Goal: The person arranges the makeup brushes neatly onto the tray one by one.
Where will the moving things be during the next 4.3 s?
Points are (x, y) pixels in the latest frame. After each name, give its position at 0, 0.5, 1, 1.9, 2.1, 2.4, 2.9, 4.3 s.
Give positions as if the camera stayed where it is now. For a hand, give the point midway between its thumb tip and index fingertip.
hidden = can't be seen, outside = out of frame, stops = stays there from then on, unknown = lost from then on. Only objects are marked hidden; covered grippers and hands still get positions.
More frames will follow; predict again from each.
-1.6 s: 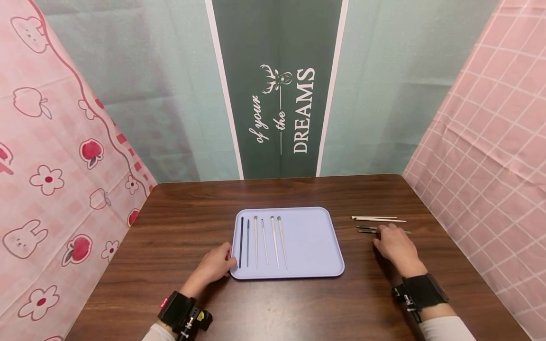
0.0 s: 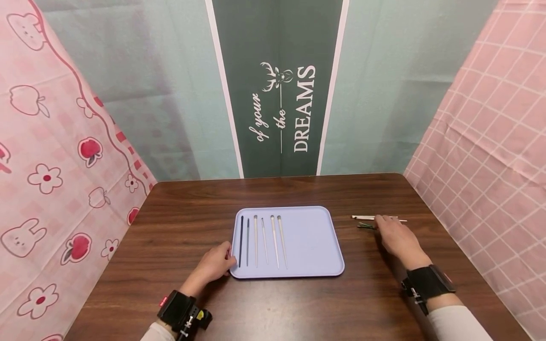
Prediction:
green makeup brush: (382, 230) (375, 231) (365, 234) (348, 237) (343, 237) (336, 237) (323, 236) (298, 239)
right hand: (391, 231) (379, 231) (371, 231) (353, 232) (348, 231) (342, 231) (329, 232) (302, 235)

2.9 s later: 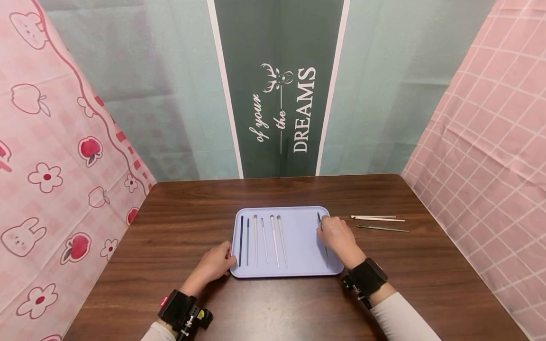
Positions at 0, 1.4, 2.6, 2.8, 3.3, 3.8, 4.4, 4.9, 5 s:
green makeup brush: (323, 236) (298, 239) (293, 241) stops
right hand: (329, 232) (303, 235) (298, 235) (297, 236) (297, 235) (297, 236) (303, 232) (315, 230) (317, 230)

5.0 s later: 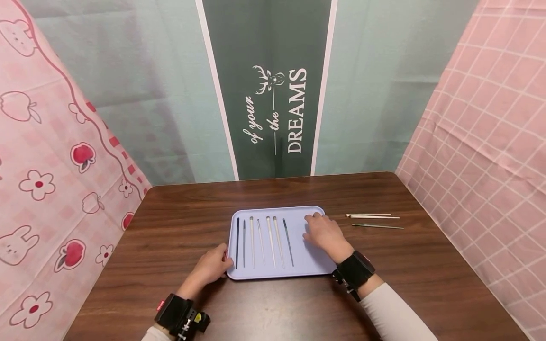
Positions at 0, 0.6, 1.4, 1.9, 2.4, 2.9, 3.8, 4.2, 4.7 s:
green makeup brush: (377, 226) (377, 226) (377, 226) (377, 226) (377, 226) (377, 226) (375, 227) (371, 228) (363, 232)
right hand: (312, 230) (333, 231) (351, 231) (365, 232) (372, 232) (378, 230) (380, 229) (374, 227) (367, 228)

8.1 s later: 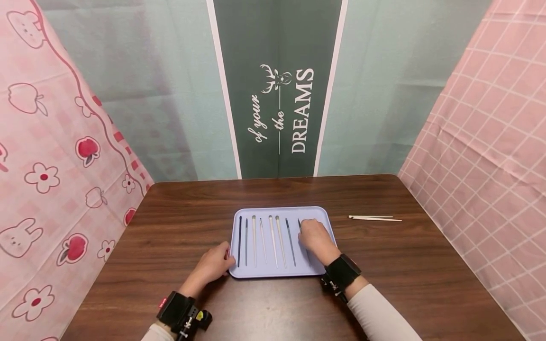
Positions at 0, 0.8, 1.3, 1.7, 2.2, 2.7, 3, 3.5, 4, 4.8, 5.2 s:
right hand: (309, 237) (307, 233) (310, 223) (325, 222) (342, 223) (359, 224) (370, 225) (377, 225) (380, 226) (382, 228) (375, 228)

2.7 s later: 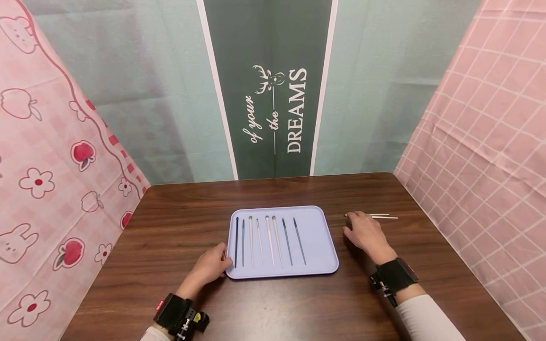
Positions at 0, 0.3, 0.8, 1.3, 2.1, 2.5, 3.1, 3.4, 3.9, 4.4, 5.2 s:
white makeup brush: (372, 217) (372, 217) (372, 217) (371, 218) (373, 223) (367, 224) (352, 225) (345, 229) (333, 232) (320, 235) (311, 237)
right hand: (355, 223) (365, 223) (372, 223) (375, 224) (378, 226) (371, 226) (356, 225) (347, 224) (337, 228) (325, 231) (316, 235)

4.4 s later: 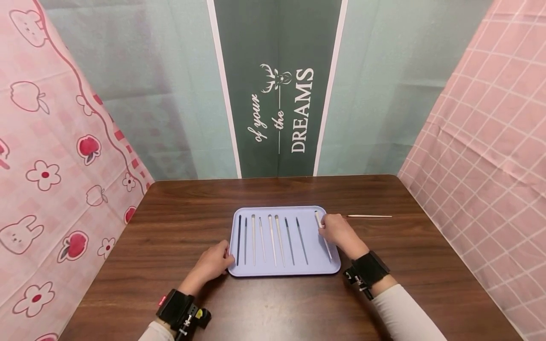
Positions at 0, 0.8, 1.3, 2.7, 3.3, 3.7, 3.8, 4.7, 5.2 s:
right hand: (329, 232) (319, 236) (319, 236) (323, 227) (337, 227) (347, 227) (349, 227) (364, 226) (372, 224)

